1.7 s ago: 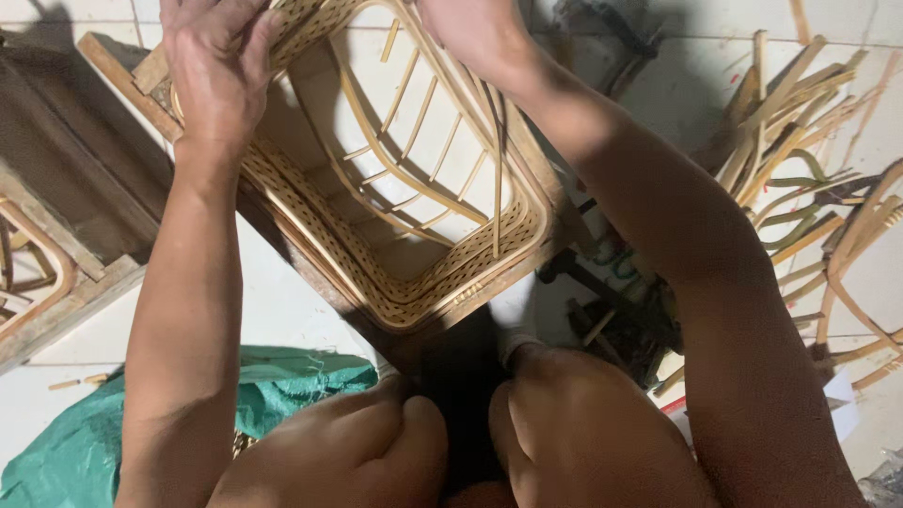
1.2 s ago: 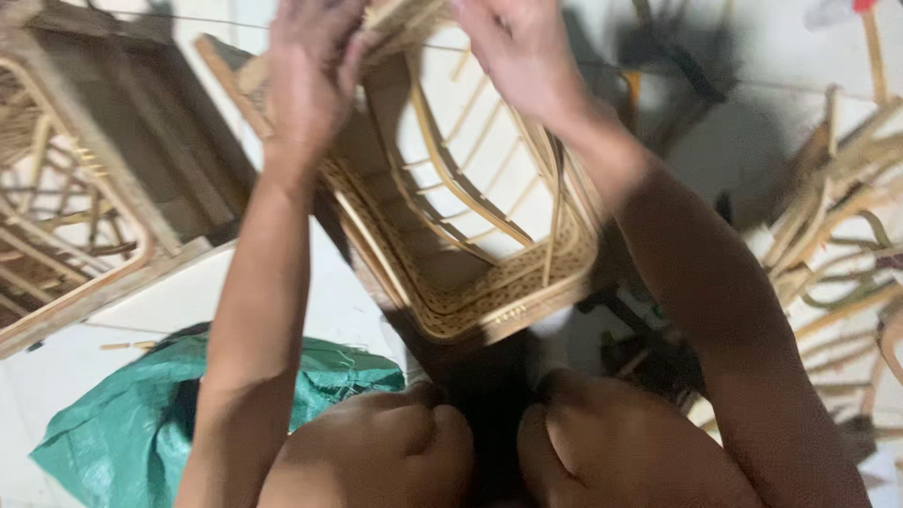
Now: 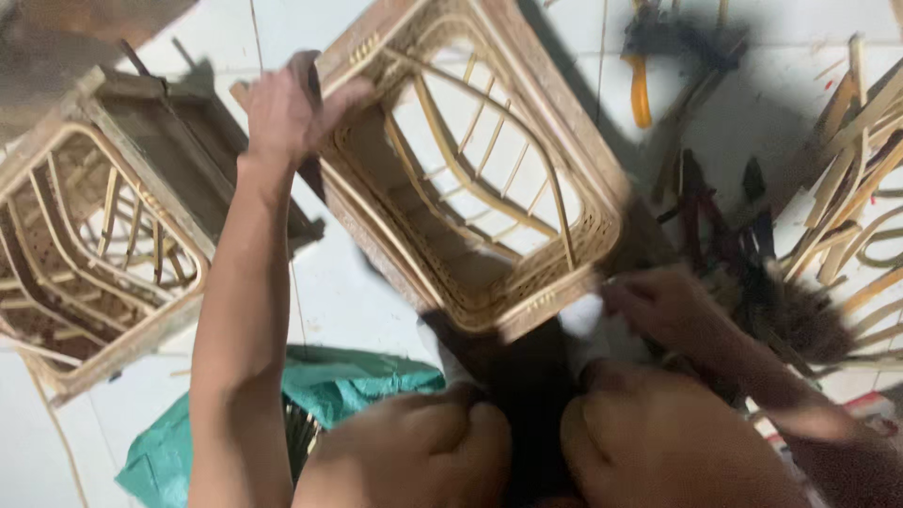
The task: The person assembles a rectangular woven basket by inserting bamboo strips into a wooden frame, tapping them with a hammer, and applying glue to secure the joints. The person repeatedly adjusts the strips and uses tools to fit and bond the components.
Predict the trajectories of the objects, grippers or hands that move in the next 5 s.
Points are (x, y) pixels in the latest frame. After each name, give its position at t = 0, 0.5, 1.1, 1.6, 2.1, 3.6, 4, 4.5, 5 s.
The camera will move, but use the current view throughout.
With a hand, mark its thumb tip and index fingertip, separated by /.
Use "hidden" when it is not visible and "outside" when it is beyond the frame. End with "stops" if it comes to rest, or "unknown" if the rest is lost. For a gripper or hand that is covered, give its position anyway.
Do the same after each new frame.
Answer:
wooden frame with woven basket: (466, 162) (449, 182) (465, 184) (475, 203) (435, 205) (409, 211) (395, 209) (406, 206) (412, 196)
hammer: (655, 311) (655, 311) (655, 311) (612, 249) (538, 141) (324, 96) (326, 95) (324, 118) (319, 207)
left hand: (370, 97)/(306, 73) (331, 140)/(289, 159) (345, 218)/(304, 237) (373, 255)/(341, 277) (358, 254)/(327, 275) (335, 221)/(307, 219) (332, 219)/(300, 213) (338, 212)/(307, 214) (339, 235)/(309, 232)
right hand: (596, 290)/(607, 303) (592, 223)/(591, 208) (704, 247)/(688, 272) outside (463, 207)/(439, 242) (315, 151)/(314, 147) (307, 138)/(306, 136) (297, 162)/(296, 151) (308, 240)/(296, 214)

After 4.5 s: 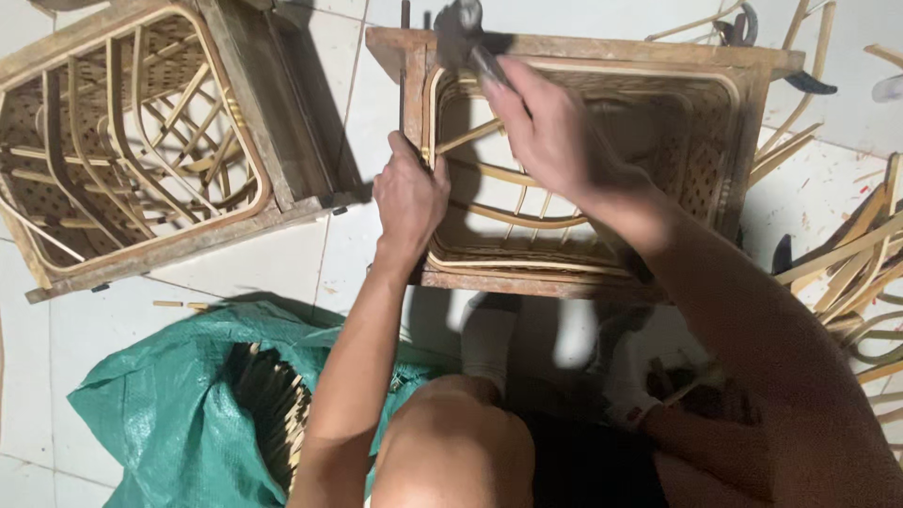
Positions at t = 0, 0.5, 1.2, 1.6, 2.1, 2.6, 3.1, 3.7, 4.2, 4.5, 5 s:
wooden frame with woven basket: (581, 167) (583, 159) (602, 164) (589, 185) (584, 189) (644, 211) (660, 200) (681, 210) (681, 210) (709, 210) (674, 192)
hammer: (477, 56) (421, 147) (431, 267) (483, 225) (449, 163) (749, 229) (706, 260) (684, 335) (659, 341) (631, 332) (629, 340)
left hand: (441, 159)/(408, 150) (431, 182)/(400, 170) (450, 157)/(418, 146) (450, 201)/(406, 187) (432, 212)/(401, 202) (597, 323)/(597, 265) (585, 319)/(580, 273) (589, 211)/(608, 172) (592, 135)/(640, 106) (647, 109)/(663, 85) (709, 107)/(651, 56)
right hand: (490, 85)/(481, 76) (445, 172)/(430, 143) (460, 298)/(443, 247) (511, 267)/(498, 229) (495, 205)/(486, 174) (807, 280)/(801, 257) (774, 315)/(777, 284) (710, 364)/(722, 352) (671, 351)/(691, 338) (656, 350)/(674, 338) (741, 205)/(752, 224)

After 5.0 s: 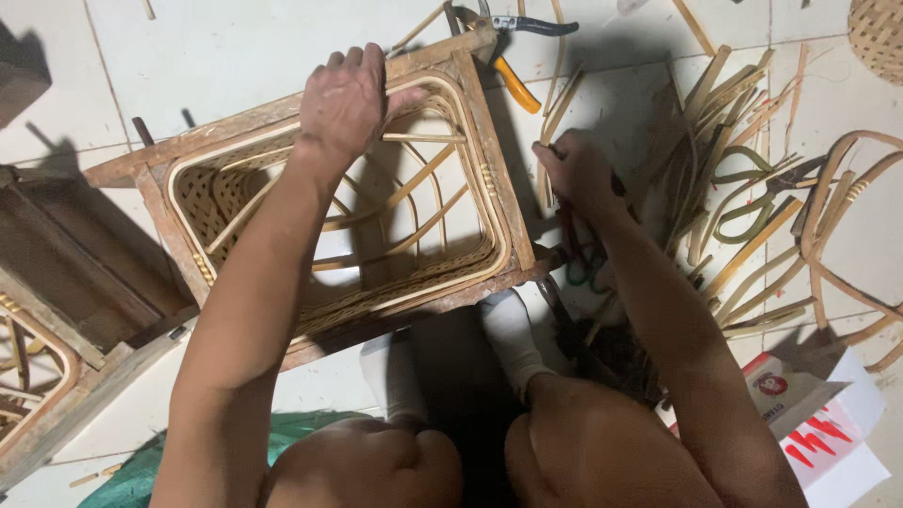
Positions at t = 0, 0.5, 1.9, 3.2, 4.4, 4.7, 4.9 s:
wooden frame with woven basket: (339, 212) (339, 194) (230, 199) (220, 210) (239, 188) (236, 190) (210, 192)
red-handled pliers: (576, 229) (576, 206) (364, 160) (380, 163) (519, 130) stops
left hand: (425, 94)/(363, 73) (424, 82)/(358, 68) (400, 73)/(351, 41) (380, 91)/(339, 43) (275, 131)/(232, 70) (262, 131)/(229, 69) (247, 129)/(176, 53)
right hand: (535, 150)/(558, 160) (577, 241)/(588, 221) (399, 195)/(388, 170) (402, 193)/(380, 187) (286, 82)/(294, 112) (292, 91)/(302, 117) (289, 95)/(296, 116)

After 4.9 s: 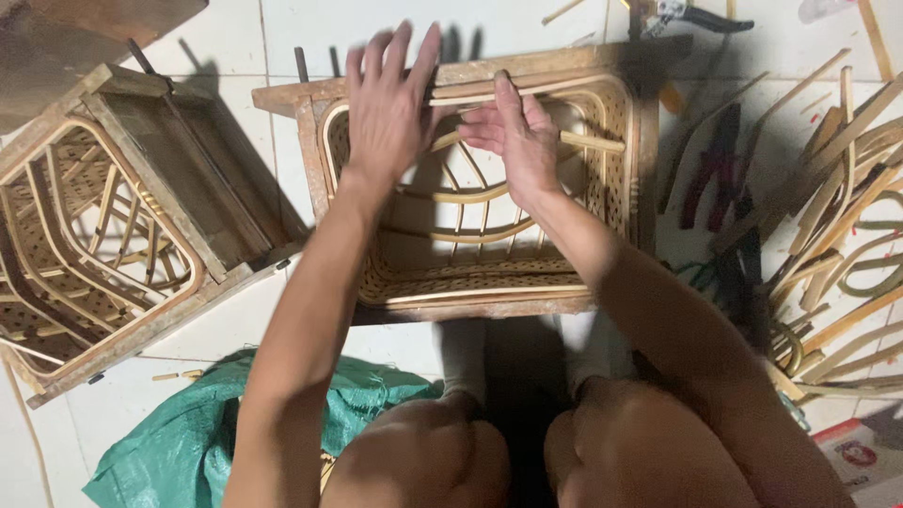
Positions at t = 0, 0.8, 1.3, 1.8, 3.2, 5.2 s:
wooden frame with woven basket: (477, 190) (480, 185) (483, 188) (483, 191) (475, 202) (428, 219)
left hand: (446, 107)/(430, 23) (381, 95)/(396, 92) (372, 97)/(391, 98) (370, 99)/(386, 103) (528, 116)/(463, 72) (369, 245)/(307, 219)
right hand: (502, 82)/(487, 101) (508, 84)/(489, 104) (504, 86)/(489, 106) (505, 88)/(490, 107) (562, 93)/(561, 46) unknown

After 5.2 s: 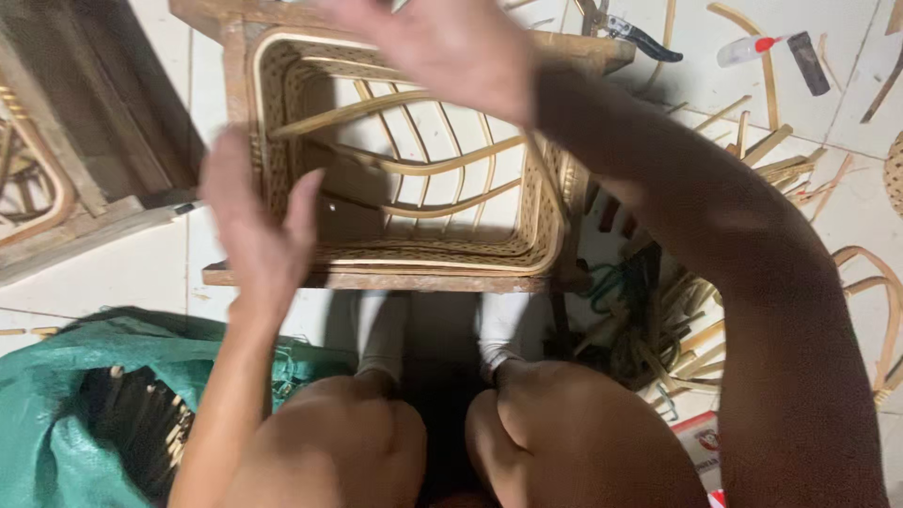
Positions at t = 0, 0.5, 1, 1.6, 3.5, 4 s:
wooden frame with woven basket: (402, 155) (394, 163) (420, 180) (403, 176) (391, 172) (385, 181)
long thin bamboo strip: hidden (472, 172) (470, 173) (299, 188) (450, 179) (450, 179)
left hand: (331, 175)/(261, 128) (267, 189)/(233, 168) (273, 197)/(225, 169) (273, 212)/(232, 177) (401, 285)/(415, 276) (425, 314)/(424, 286)

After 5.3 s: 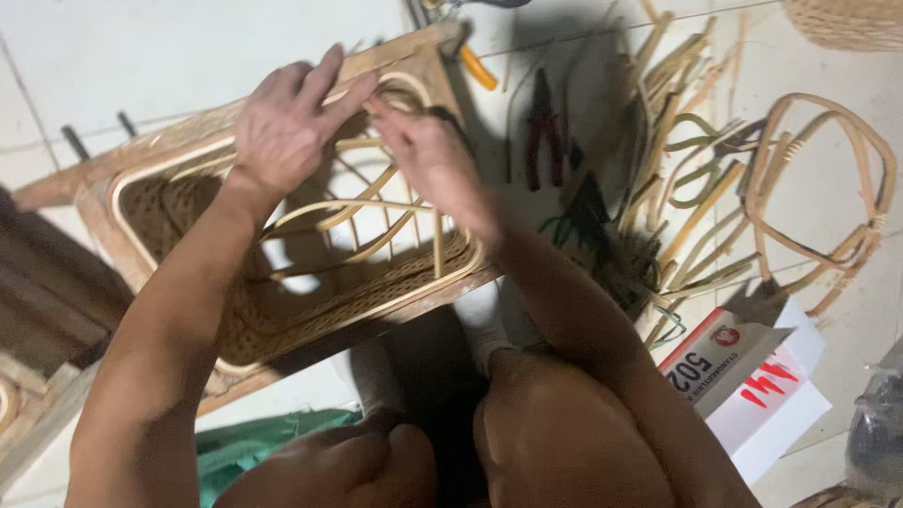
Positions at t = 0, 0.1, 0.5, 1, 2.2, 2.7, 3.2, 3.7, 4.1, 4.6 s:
wooden frame with woven basket: (296, 226) (303, 216) (290, 214) (311, 214) (320, 195) (329, 211) (317, 208) (305, 220) (314, 214) (322, 207)
short bamboo strip: (435, 212) (442, 208) (417, 153) stops
short bamboo strip: hidden hidden hidden (515, 152) (392, 155) (389, 181) (382, 187) stops
left hand: (323, 101)/(378, 70) (320, 100)/(379, 69) (357, 272)/(345, 246) (363, 307)/(354, 300) (315, 101)/(269, 64) (314, 119)/(315, 65) (301, 122)/(330, 82) (294, 358)/(315, 323) (342, 352)/(333, 322) (350, 333)/(343, 307)
right hand: (377, 126)/(369, 99) (384, 126)/(377, 102) (559, 21)/(566, 37) (497, 39)/(497, 12) (368, 132)/(359, 94) (362, 158)/(350, 124) (362, 180)/(355, 141) (515, 78)/(521, 97) (522, 13)/(521, 9) (327, 150)/(306, 114)

